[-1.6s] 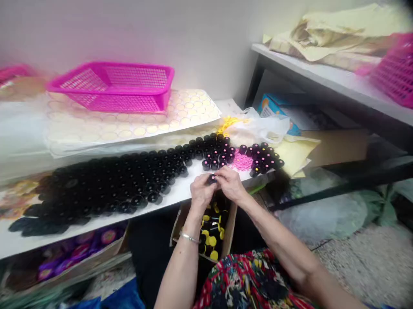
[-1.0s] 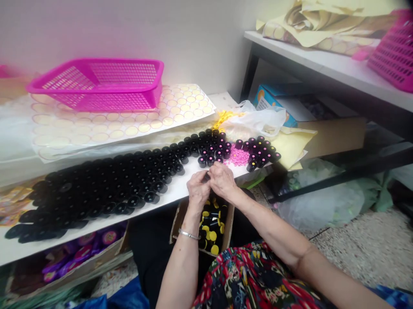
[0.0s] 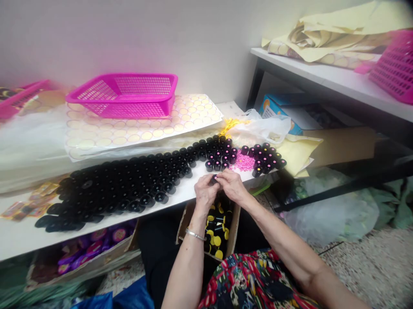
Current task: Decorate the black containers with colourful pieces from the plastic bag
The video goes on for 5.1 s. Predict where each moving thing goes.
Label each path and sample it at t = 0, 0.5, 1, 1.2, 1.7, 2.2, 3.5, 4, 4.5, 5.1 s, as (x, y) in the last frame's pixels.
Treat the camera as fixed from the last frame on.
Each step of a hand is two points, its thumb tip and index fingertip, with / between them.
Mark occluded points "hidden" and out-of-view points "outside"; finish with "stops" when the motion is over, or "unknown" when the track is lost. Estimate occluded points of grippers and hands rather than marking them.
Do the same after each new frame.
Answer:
small round black container: hidden hidden hidden hidden hidden (181, 181) (207, 181) (205, 184) (208, 183) (204, 183)
left hand: (218, 182)/(217, 175) (218, 182)/(218, 176) (218, 183)/(218, 176) (218, 180)/(214, 173) (219, 177)/(212, 172) (199, 183)/(195, 177) (213, 186)/(210, 180) stops
right hand: (219, 177)/(215, 181) (215, 175)/(219, 177) (218, 176)/(222, 177) (230, 177)/(231, 180) (237, 174)/(233, 175) (234, 176)/(231, 177) (215, 178)/(213, 181) (209, 180)/(209, 184) (211, 176)/(210, 181) (208, 182)/(207, 184)

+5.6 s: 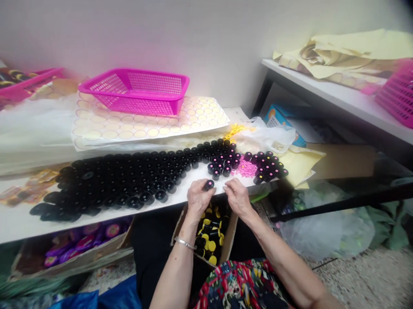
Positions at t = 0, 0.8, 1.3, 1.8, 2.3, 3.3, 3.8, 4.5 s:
small round black container: (209, 185) (212, 176) stops
left hand: (213, 188)/(211, 183) (194, 186)/(191, 180) (200, 161)/(193, 162) (201, 162)/(194, 162) (200, 163)/(194, 161) (221, 194)/(217, 186) stops
right hand: (226, 186)/(223, 187) (233, 181)/(230, 181) (233, 177)/(230, 179) (231, 179)/(230, 180) (231, 179)/(229, 180) (230, 185)/(228, 189) (222, 185)/(220, 188) (225, 187)/(223, 188)

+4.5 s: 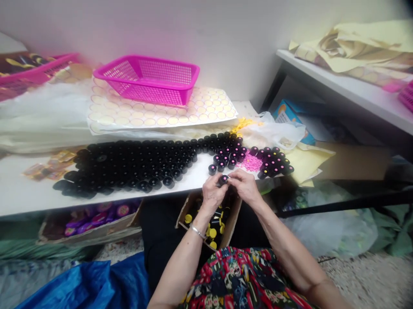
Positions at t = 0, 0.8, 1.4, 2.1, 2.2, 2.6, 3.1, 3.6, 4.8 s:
small round black container: (223, 180) (207, 161) (211, 157) stops
small round black container: hidden hidden hidden (170, 182) (170, 184) (209, 179) (212, 176) (213, 176) (216, 178)
left hand: (227, 183)/(224, 176) (210, 165)/(209, 166) (187, 169)/(185, 165) (175, 182)/(168, 178) (176, 184)/(169, 180) (211, 183)/(211, 179) (215, 180)/(213, 172) (216, 180)/(213, 172) (217, 182)/(220, 176)
right hand: (229, 178)/(227, 179) (231, 177)/(230, 177) (231, 178)/(232, 181) (247, 172)/(244, 173) (245, 170)/(242, 171) (243, 166)/(239, 168) (241, 175)/(236, 173) (241, 172)/(238, 173) (219, 175)/(219, 180)

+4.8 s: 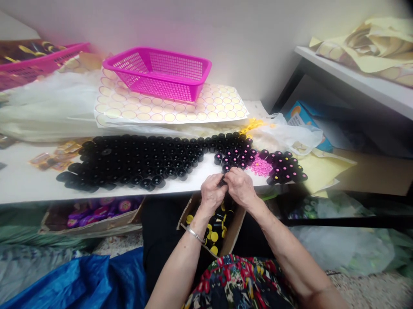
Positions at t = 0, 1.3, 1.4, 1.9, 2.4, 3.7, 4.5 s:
small round black container: (223, 180) (223, 180) (221, 179) (217, 166) stops
small round black container: hidden hidden hidden hidden (181, 175) (219, 177) (221, 178)
left hand: (224, 184)/(227, 178) (225, 184)/(226, 179) (224, 183)/(224, 179) (224, 170)/(220, 170) (189, 175)/(179, 173) (222, 181)/(220, 174) (224, 183)/(223, 176)
right hand: (226, 177)/(226, 183) (231, 180)/(227, 179) (234, 182)/(230, 182) (239, 184)/(235, 186) (244, 183)/(240, 184) (245, 179)/(242, 181) (235, 178)/(230, 180)

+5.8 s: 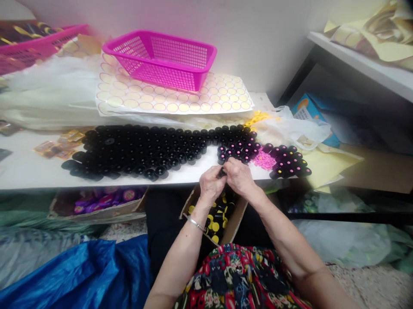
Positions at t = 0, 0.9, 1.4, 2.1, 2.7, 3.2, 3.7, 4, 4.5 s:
small round black container: (222, 173) (222, 173) (235, 174) (246, 167) stops
left hand: (224, 176)/(226, 169) (225, 176)/(226, 169) (234, 178)/(236, 172) (241, 176)/(242, 172) (224, 143)/(223, 143) (226, 142)/(220, 141) (224, 140)/(220, 140) (223, 140)/(220, 141) (216, 142)/(214, 138)
right hand: (226, 168)/(224, 173) (230, 170)/(227, 170) (238, 178)/(238, 174) (249, 173)/(250, 168) (258, 175)/(254, 172) (259, 169)/(254, 167) (256, 167)/(252, 163) (256, 169)/(252, 164) (258, 168)/(254, 167)

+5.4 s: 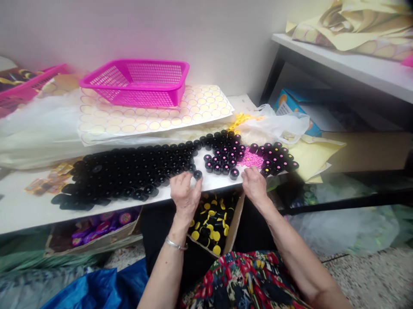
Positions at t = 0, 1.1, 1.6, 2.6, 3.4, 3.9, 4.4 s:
small round black container: (197, 174) (231, 202) (229, 206) (229, 203) (225, 191) (210, 176) (210, 176)
left hand: (201, 179)/(195, 174) (237, 207)/(233, 200) (234, 210)/(231, 205) (235, 208)/(235, 200) (231, 196)/(227, 190) (219, 181)/(213, 178) (193, 176)/(193, 173)

